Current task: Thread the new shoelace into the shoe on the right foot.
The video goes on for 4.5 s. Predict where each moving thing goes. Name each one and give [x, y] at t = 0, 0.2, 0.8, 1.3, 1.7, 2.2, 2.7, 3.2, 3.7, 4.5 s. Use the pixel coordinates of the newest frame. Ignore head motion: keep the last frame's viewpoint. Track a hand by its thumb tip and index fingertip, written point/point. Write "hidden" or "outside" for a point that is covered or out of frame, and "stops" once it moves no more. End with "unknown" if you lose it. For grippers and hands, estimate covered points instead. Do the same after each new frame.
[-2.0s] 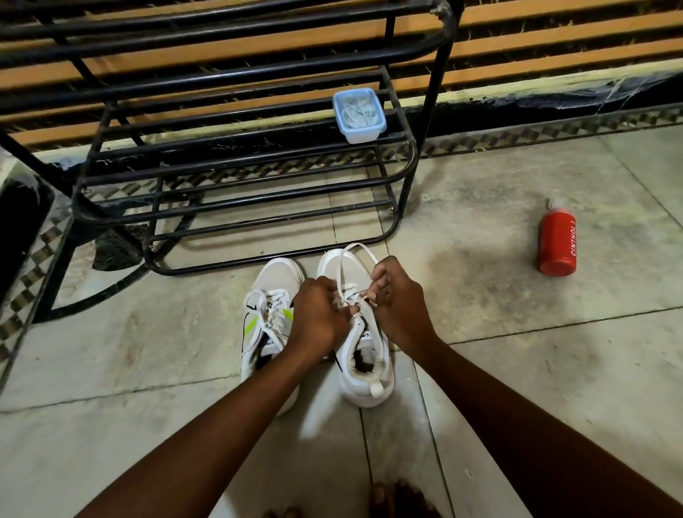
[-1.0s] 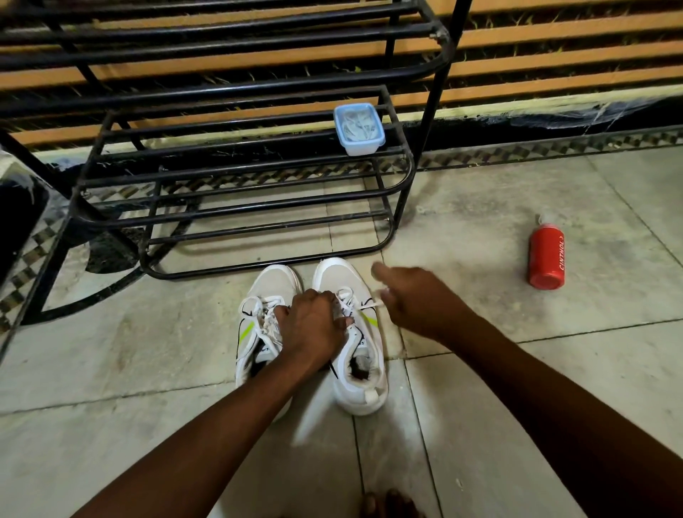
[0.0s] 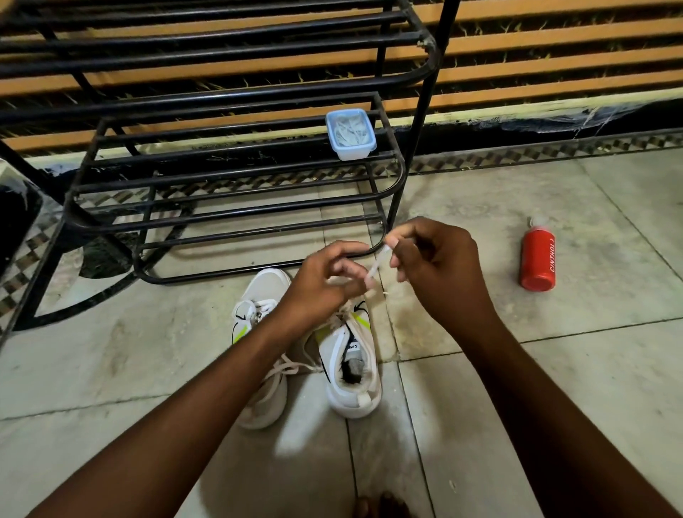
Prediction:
white shoelace: [370, 274] [364, 263] [353, 283] [373, 274] [365, 270] [372, 284] [342, 305] [328, 309] stops
left hand: [368, 285]/[364, 250] [356, 251]/[364, 254] [355, 246]/[361, 250] [372, 254]/[375, 257] [352, 237]/[360, 242] [354, 275]/[363, 266] [341, 336]/[329, 328] [323, 347]/[324, 338] [328, 339]/[328, 337] [332, 334]/[330, 331]
right hand: [394, 236]/[388, 244] [410, 253]/[402, 266] [446, 335]/[437, 320] [392, 299]/[398, 299] [421, 317]/[411, 325] [405, 326]/[400, 326] [347, 305]/[355, 303] [330, 319]/[330, 315] [336, 322]/[340, 323] [335, 325]/[336, 326]

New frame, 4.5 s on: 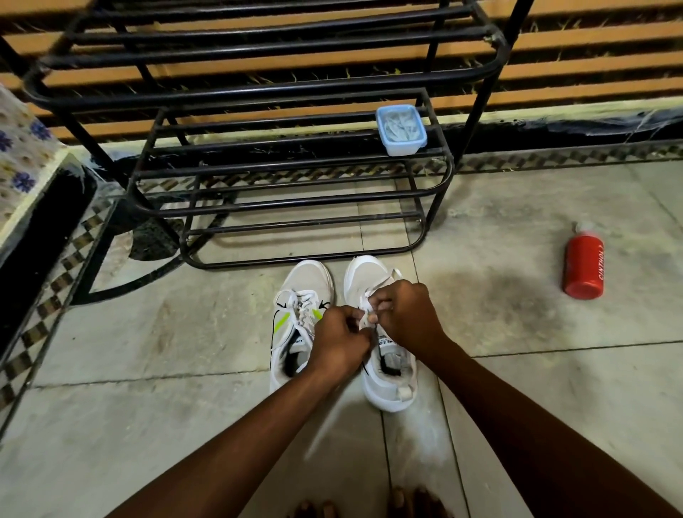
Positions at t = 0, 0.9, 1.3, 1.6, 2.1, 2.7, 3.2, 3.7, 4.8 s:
left hand: [373, 327]/[369, 324] [368, 335]/[368, 322] [365, 334]/[361, 324] [368, 333]/[364, 323] [371, 336]/[369, 324] [359, 328]/[358, 325] [362, 332]/[363, 325] [362, 332]/[365, 325] [369, 323]/[372, 321]
right hand: [375, 318]/[379, 319] [377, 309]/[373, 309] [379, 311]/[373, 314] [377, 307]/[370, 307] [383, 308]/[375, 301] [385, 310]/[382, 297] [377, 304]/[375, 298] [375, 311]/[372, 298] [393, 309]/[385, 285]

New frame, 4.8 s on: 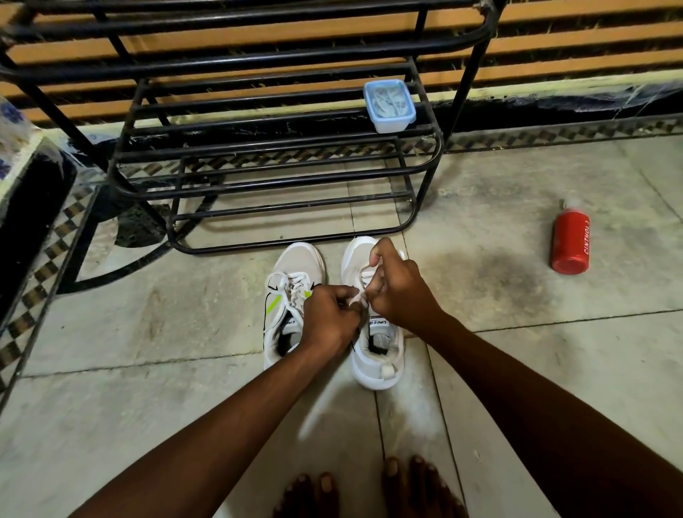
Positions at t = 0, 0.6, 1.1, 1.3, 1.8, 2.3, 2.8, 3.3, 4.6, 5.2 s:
white shoelace: [363, 286] [364, 283] [358, 290] [367, 280] [371, 281] [381, 279] [375, 287] [356, 287] [361, 246] [373, 249]
left hand: [360, 303]/[363, 300] [356, 304]/[363, 301] [358, 304]/[354, 318] [362, 301]/[364, 302] [352, 293]/[366, 295] [339, 287]/[349, 279] [352, 300]/[353, 294] [332, 259]/[333, 262] [338, 226]/[342, 228] [265, 253]/[271, 252]
right hand: [384, 289]/[375, 265] [369, 284]/[376, 260] [377, 283]/[362, 263] [373, 287]/[373, 259] [374, 290]/[379, 269] [383, 315]/[381, 303] [391, 320]/[389, 296] [397, 319]/[386, 298] [376, 237]/[378, 239] [417, 236]/[417, 240]

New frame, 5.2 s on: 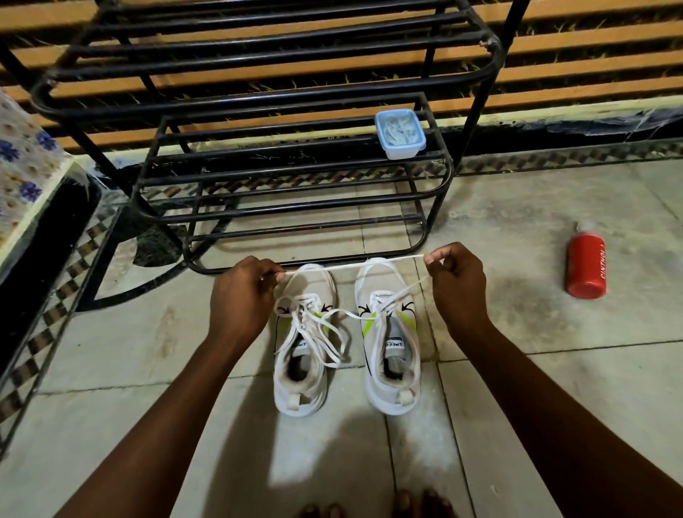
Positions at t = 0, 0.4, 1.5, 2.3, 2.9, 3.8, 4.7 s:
white shoelace: [384, 272] [386, 285] [391, 285] [393, 281] [394, 284] [415, 306] [409, 318]
left hand: [277, 275]/[283, 274] [344, 288]/[343, 295] [394, 307]/[392, 311] [396, 310]/[396, 317] [394, 316]/[397, 316] [393, 328]/[375, 328] [396, 326]/[379, 323]
right hand: [428, 260]/[429, 263] [414, 290]/[421, 276] [412, 327]/[417, 310] [411, 330]/[416, 312] [421, 317]/[411, 309] [462, 271]/[469, 272] [428, 328]/[432, 334]

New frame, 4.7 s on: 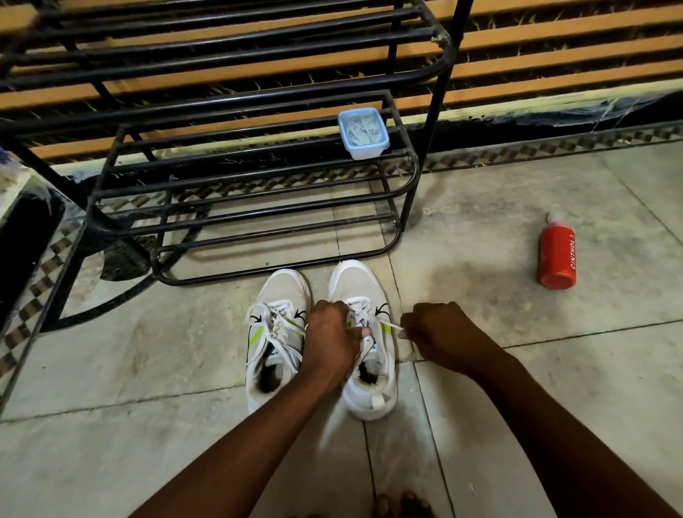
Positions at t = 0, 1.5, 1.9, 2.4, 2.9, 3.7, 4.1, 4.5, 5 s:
white shoelace: [382, 319] [375, 275] [375, 285] [365, 303] [349, 308] stops
left hand: [370, 329]/[353, 326] [349, 252]/[352, 254] [358, 276]/[365, 269] [353, 343]/[354, 338] [342, 340]/[342, 340] [340, 340]/[344, 338] [341, 341]/[349, 333] [347, 339]/[348, 335] [334, 336]/[337, 337]
right hand: [401, 328]/[406, 335] [438, 327]/[432, 336] [413, 318]/[410, 322] [371, 318]/[373, 314] [358, 322]/[359, 325] [360, 330]/[359, 330] [354, 335]/[349, 333] [358, 330]/[355, 340] [362, 333]/[367, 320]

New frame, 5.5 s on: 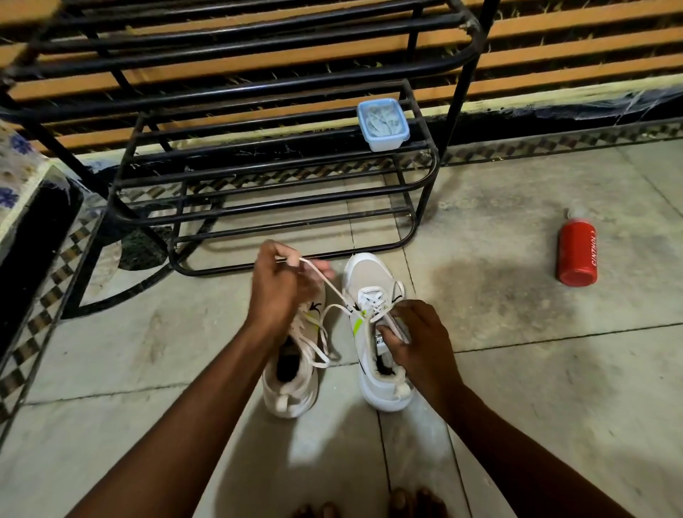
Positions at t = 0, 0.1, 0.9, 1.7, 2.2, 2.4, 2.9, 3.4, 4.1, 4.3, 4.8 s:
white shoelace: [347, 299] [356, 306] [354, 310] [367, 302] [362, 267] [356, 266] [361, 267] [366, 289] [372, 291] stops
left hand: [290, 276]/[297, 263] [312, 279]/[321, 274] [332, 293]/[331, 297] [359, 290]/[348, 292] [325, 254]/[333, 254] [284, 261]/[290, 261] [305, 289]/[310, 295] [361, 313]/[361, 306] [384, 312]/[377, 302] [389, 313]/[384, 303] [393, 319]/[390, 311]
right hand: [385, 331]/[391, 318] [385, 332]/[392, 315] [393, 327]/[391, 318] [381, 321]/[388, 310] [377, 268]/[377, 273] [393, 262]/[391, 269] [395, 274]/[397, 269] [388, 331]/[396, 309] [401, 326]/[403, 312] [403, 328]/[403, 312] [398, 329]/[407, 308]

